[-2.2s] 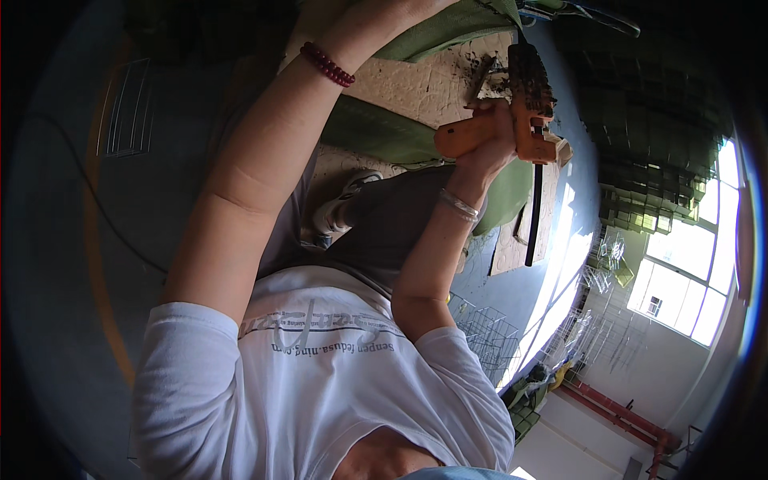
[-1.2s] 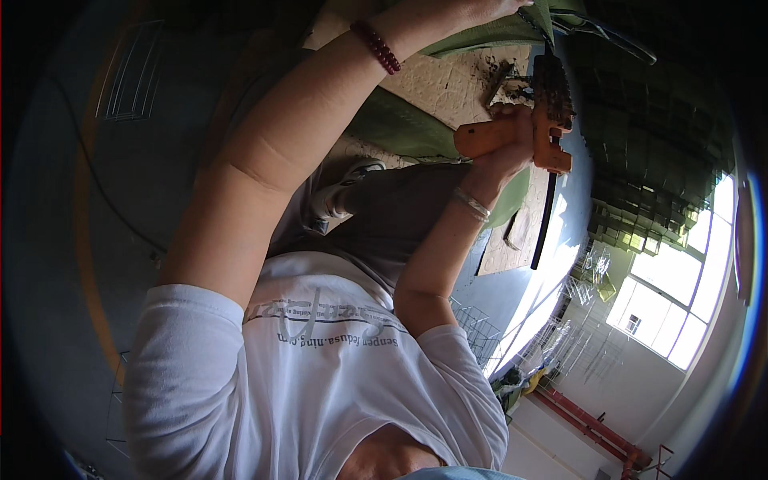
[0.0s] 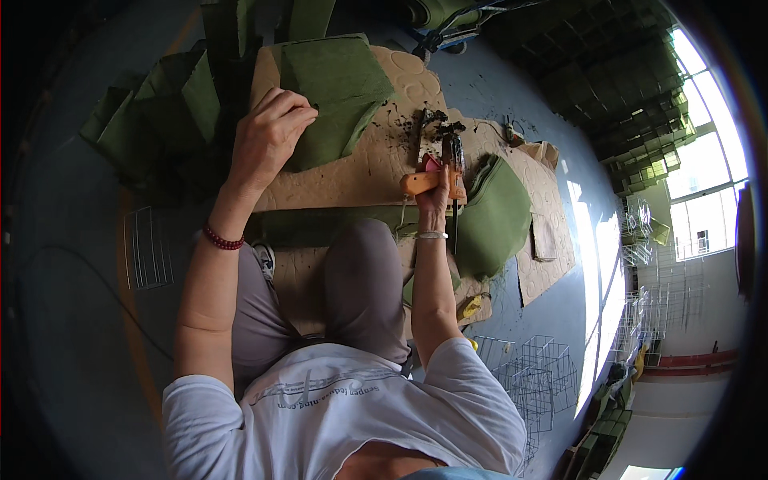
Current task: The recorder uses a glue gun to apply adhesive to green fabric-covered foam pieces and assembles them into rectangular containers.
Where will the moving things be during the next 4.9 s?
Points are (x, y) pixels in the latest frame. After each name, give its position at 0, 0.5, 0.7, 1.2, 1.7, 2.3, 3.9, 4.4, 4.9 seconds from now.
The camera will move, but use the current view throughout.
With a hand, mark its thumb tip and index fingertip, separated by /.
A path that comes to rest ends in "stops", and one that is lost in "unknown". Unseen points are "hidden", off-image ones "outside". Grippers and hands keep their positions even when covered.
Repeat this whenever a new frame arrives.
orange hot glue gun: (449, 174) (431, 159) (439, 159) stops
green fabric box: (334, 96) (325, 93) (336, 95) (319, 98) (324, 96) (325, 93) (331, 86) (322, 85) (330, 84)
left hand: (311, 119)/(314, 112) (308, 120)/(310, 113) (308, 106)/(304, 100) (237, 77)/(267, 83) (317, 105)/(322, 137) (345, 106)/(350, 120) (335, 105)/(341, 120) (330, 109)/(335, 123) (326, 105)/(331, 115)
right hand: (449, 167)/(442, 160) (438, 158)/(408, 162) (434, 157)/(425, 173) (397, 119)/(362, 116) (392, 104)/(372, 120) (376, 112)/(373, 118) (356, 111)/(351, 113) (355, 114)/(351, 119) (368, 107)/(363, 114)

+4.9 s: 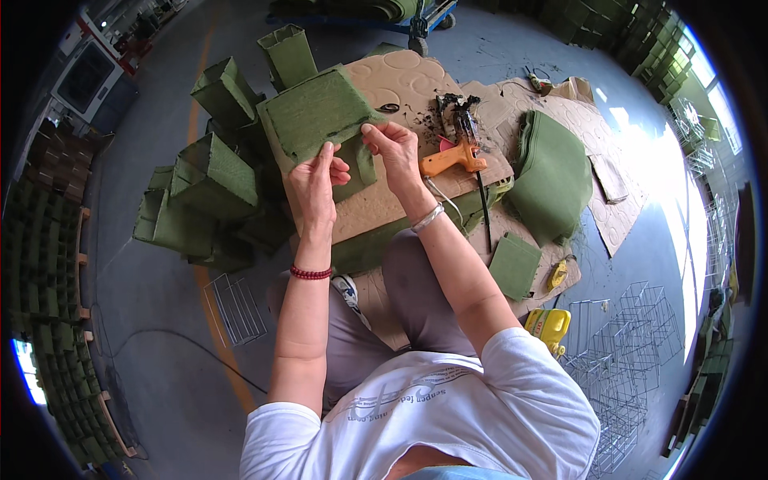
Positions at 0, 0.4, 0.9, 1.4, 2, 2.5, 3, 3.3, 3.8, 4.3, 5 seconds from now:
left hand: (326, 143)/(337, 149) (328, 146)/(339, 149) (329, 144)/(339, 147) (317, 150)/(331, 153) (319, 149)/(335, 156) (310, 153)/(326, 160) (294, 161)/(305, 166) (311, 157)/(322, 168) (314, 157)/(322, 166) (316, 158)/(322, 167) (285, 141)/(274, 144)
right hand: (366, 127)/(365, 135) (349, 138)/(346, 148) (345, 137)/(345, 145) (337, 142)/(335, 152) (334, 144)/(334, 153) (324, 149)/(326, 158) (335, 139)/(338, 149) (344, 137)/(348, 148) (329, 146)/(334, 156) (331, 146)/(335, 156) (367, 124)/(367, 129)

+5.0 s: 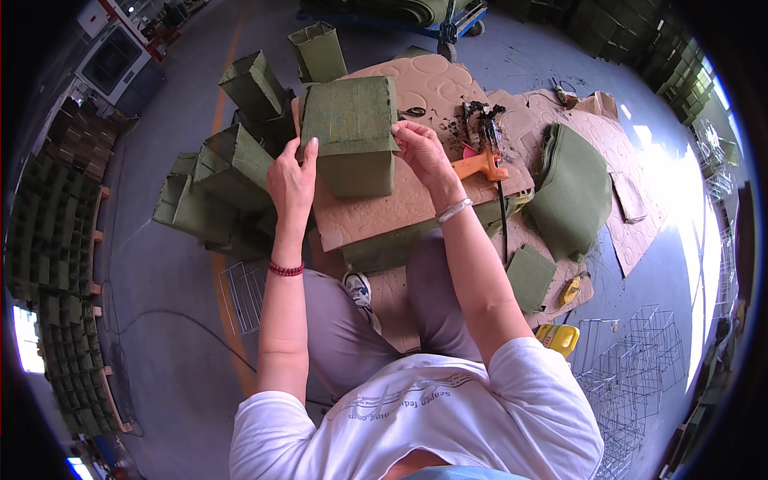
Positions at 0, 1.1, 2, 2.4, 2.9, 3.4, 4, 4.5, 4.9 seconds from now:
green fabric box: (352, 130) (351, 132) (354, 132) (349, 133) (363, 131) (352, 141) (368, 135) (363, 149) (366, 135)
left hand: (312, 136)/(300, 139) (327, 125)/(312, 114) (328, 130)/(307, 120) (329, 132)/(307, 122) (334, 126)/(309, 112) (343, 126)/(319, 104) (367, 128)/(329, 112) (369, 132)/(330, 115) (377, 129)/(336, 112)
right hand: (393, 125)/(393, 131) (396, 140)/(396, 148) (389, 140)/(388, 146) (380, 143)/(378, 151) (370, 133)/(368, 145) (361, 135)/(359, 143) (370, 130)/(373, 136) (419, 135)/(414, 138) (473, 185)/(469, 185)

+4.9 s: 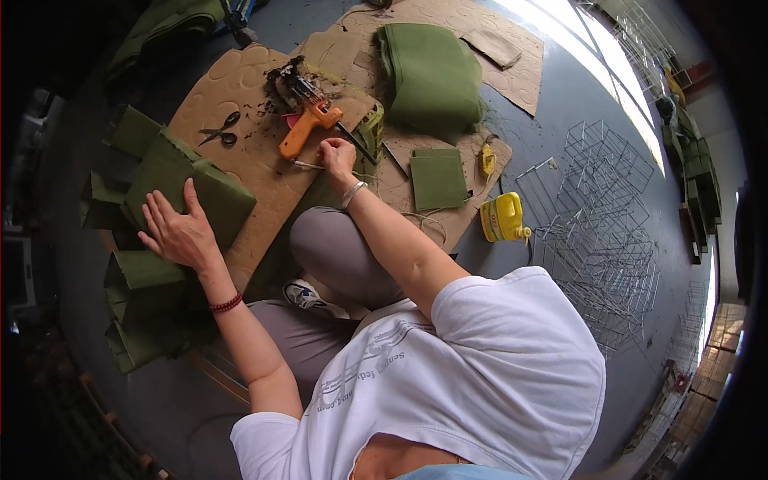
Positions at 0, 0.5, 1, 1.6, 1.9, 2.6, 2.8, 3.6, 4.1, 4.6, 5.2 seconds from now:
orange hot glue gun: (312, 108) (308, 113) (308, 104) (262, 128) (251, 120) (216, 106) (214, 104) (255, 117) (278, 119) (254, 155) (253, 157)
green fabric box: (186, 192) (186, 199) (168, 191) (166, 199) stops
left hand: (188, 181)/(154, 195) (188, 191)/(154, 204) (191, 183)/(158, 196) (194, 192)/(162, 200) (196, 193)/(165, 200) (197, 192)/(166, 199) (196, 192)/(165, 199) (193, 189)/(163, 199) (179, 184)/(156, 192) (176, 206)/(156, 202) (188, 208)/(172, 196)
right hand: (321, 142)/(319, 144) (292, 121)/(300, 130) (299, 129)/(303, 127) (277, 145)/(284, 144) (265, 139)/(274, 138) (230, 121)/(237, 121) (229, 117)/(236, 118) (271, 140)/(279, 137) (290, 142)/(295, 144) (264, 174)/(267, 180) (260, 181)/(266, 183)

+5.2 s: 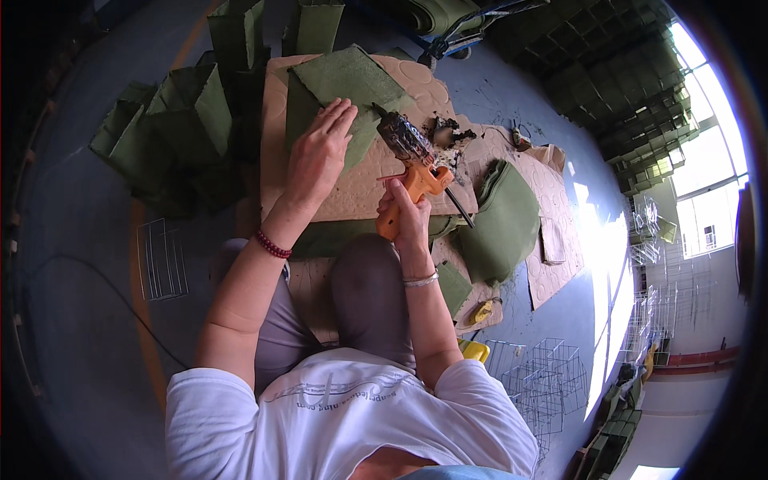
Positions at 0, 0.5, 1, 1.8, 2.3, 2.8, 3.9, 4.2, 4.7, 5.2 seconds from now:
orange hot glue gun: (418, 166) (418, 172) (418, 172) (456, 170) (457, 174) (443, 167) (455, 164) stops
green fabric box: (344, 102) (347, 107) (345, 108) (347, 109) (349, 107) (347, 103) (316, 109) (318, 106) (320, 107) (325, 102)
left hand: (347, 133)/(352, 110) (339, 112)/(333, 103) (352, 133)/(319, 74) (352, 151)/(322, 77) (346, 151)/(322, 77) (334, 142)/(320, 75) (309, 106)/(309, 79) (325, 119)/(310, 80) (319, 123)/(314, 83) (309, 122)/(312, 88)
right hand: (396, 181)/(393, 185) (395, 189)/(393, 193) (395, 191)/(395, 194) (440, 175)/(434, 178) (451, 166)/(440, 166) (425, 167)/(415, 184) (311, 116)/(336, 73) (314, 129)/(365, 76) (326, 147)/(376, 93) (283, 170)/(320, 99)

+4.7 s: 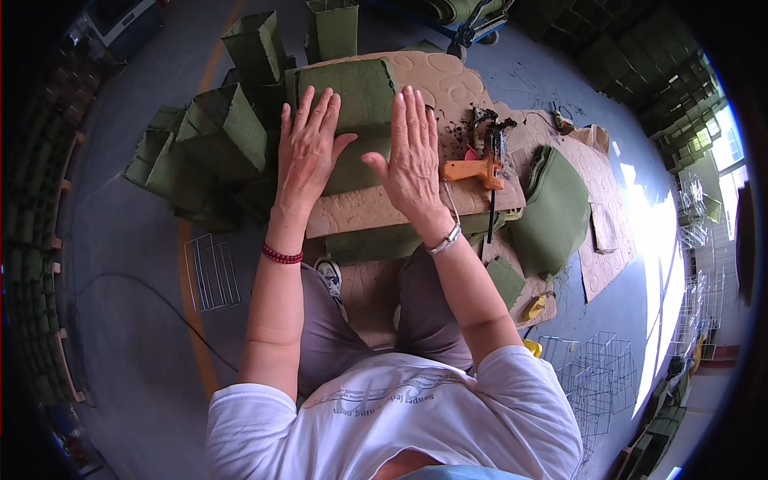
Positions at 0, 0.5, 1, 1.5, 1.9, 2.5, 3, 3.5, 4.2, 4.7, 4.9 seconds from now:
left hand: (348, 134)/(335, 94) (338, 133)/(336, 99) (344, 131)/(329, 93) (272, 100)/(286, 71) unknown
right hand: (357, 158)/(401, 97) (317, 186)/(345, 110) (342, 164)/(379, 95) unknown

